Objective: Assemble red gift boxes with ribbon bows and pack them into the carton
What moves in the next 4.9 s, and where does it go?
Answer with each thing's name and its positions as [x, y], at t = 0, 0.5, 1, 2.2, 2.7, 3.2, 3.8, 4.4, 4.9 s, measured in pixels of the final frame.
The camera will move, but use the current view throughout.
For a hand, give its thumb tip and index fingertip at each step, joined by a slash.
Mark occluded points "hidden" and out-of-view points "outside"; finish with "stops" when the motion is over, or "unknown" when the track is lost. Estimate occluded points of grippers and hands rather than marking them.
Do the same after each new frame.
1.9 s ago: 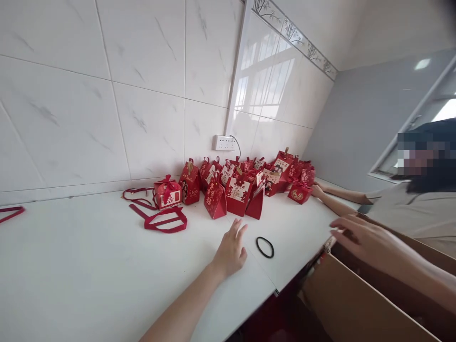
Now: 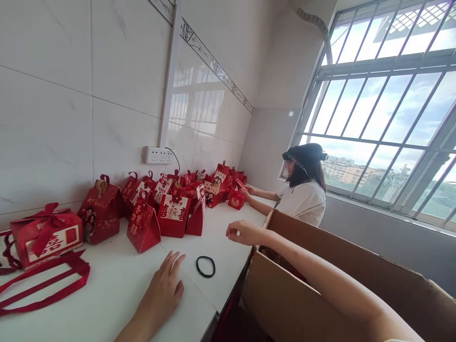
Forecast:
black hair tie: [205, 266] [202, 267] [191, 257] stops
red gift box with ribbon bow: [236, 199] [236, 199] [236, 199] [236, 199] [236, 199] [232, 207] [230, 218] [241, 198] [91, 259]
right hand: [230, 238]/[228, 238] [209, 277]/[208, 278] [190, 252]/[192, 249] [240, 214]/[241, 210] [238, 212]/[239, 208] [218, 209]/[220, 208] [222, 217]/[229, 207] [237, 201]/[248, 183] [80, 306]/[111, 231]

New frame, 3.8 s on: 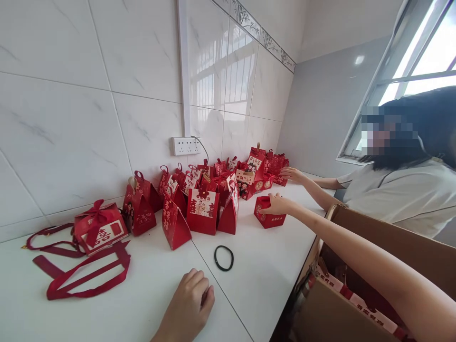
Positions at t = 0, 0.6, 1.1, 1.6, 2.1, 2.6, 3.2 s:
red gift box with ribbon bow: [269, 212] [284, 189] [113, 262] [115, 293] [123, 292] [120, 291] [136, 281]
left hand: [209, 285]/[203, 305] [214, 290]/[208, 306] [88, 311]/[77, 273] [99, 305]/[88, 273] [119, 296]/[95, 277] [120, 288]/[94, 275] [138, 281]/[112, 264]
right hand: [259, 211]/[268, 198] [280, 195]/[297, 169] [106, 312]/[128, 234] [135, 286]/[146, 258] [139, 286]/[156, 288] [149, 314]/[157, 328] [155, 264]/[173, 270]

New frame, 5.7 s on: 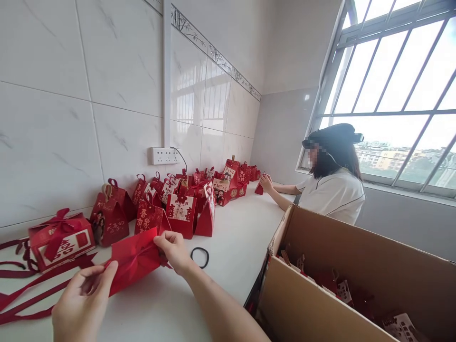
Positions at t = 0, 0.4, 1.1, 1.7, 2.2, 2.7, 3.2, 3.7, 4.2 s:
red gift box with ribbon bow: [135, 259] [138, 264] [128, 265] [131, 263] [132, 301] outside outside outside outside
right hand: [149, 239]/[163, 248] [153, 242]/[163, 251] [150, 244]/[159, 249] [152, 246]/[159, 252] [164, 269]/[173, 285] [199, 311]/[207, 332] outside/[208, 319] outside/[251, 299] outside

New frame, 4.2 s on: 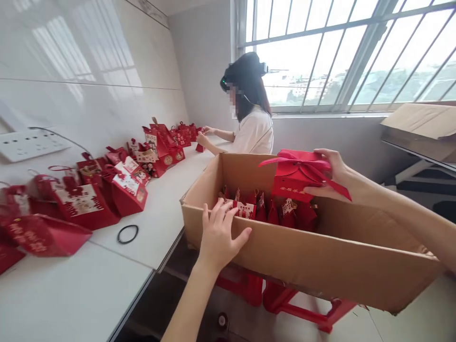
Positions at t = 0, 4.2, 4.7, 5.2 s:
red gift box with cartoon wedding couple and gold loop: [147, 161] [143, 165] [141, 168] [61, 136]
right hand: [301, 189]/[312, 153] [154, 167]/[159, 166] [150, 166]/[154, 167] [97, 128]/[114, 133]

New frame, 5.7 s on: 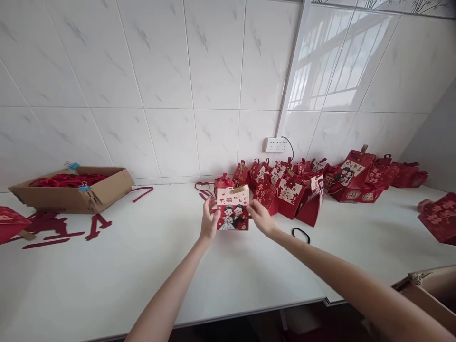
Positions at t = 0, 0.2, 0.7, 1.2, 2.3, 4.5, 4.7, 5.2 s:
red gift box with cartoon wedding couple and gold loop: [233, 209] [229, 227] [233, 227] [246, 232] [248, 235] [247, 233] [248, 238] [251, 240]
left hand: [219, 210]/[212, 199] [225, 217]/[223, 212] [233, 222]/[230, 219] [247, 216]/[245, 216] [246, 215]/[244, 218] unknown
right hand: [246, 206]/[249, 211] [238, 215]/[239, 213] [243, 197]/[241, 197] [249, 203]/[249, 202] [246, 218]/[247, 220] [245, 224]/[247, 218] [247, 224]/[250, 219] [250, 224]/[253, 223]

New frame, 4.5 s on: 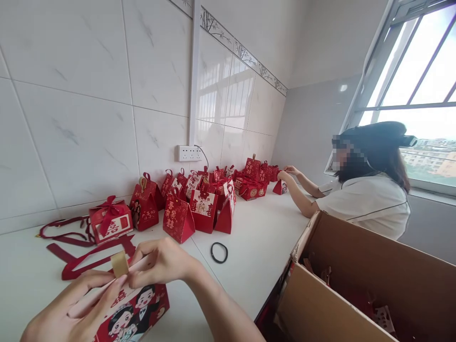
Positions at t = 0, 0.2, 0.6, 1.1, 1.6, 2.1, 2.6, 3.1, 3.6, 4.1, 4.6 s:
red gift box with cartoon wedding couple and gold loop: [130, 309] [127, 322] [129, 328] [129, 326] [96, 282] [144, 266] [132, 270] [127, 271] [130, 266] [170, 335] outside
right hand: [127, 290]/[134, 275] [127, 291]/[137, 276] [132, 290]/[140, 283] [133, 284]/[134, 288] [84, 320]/[100, 260] [160, 228]/[161, 233] unknown

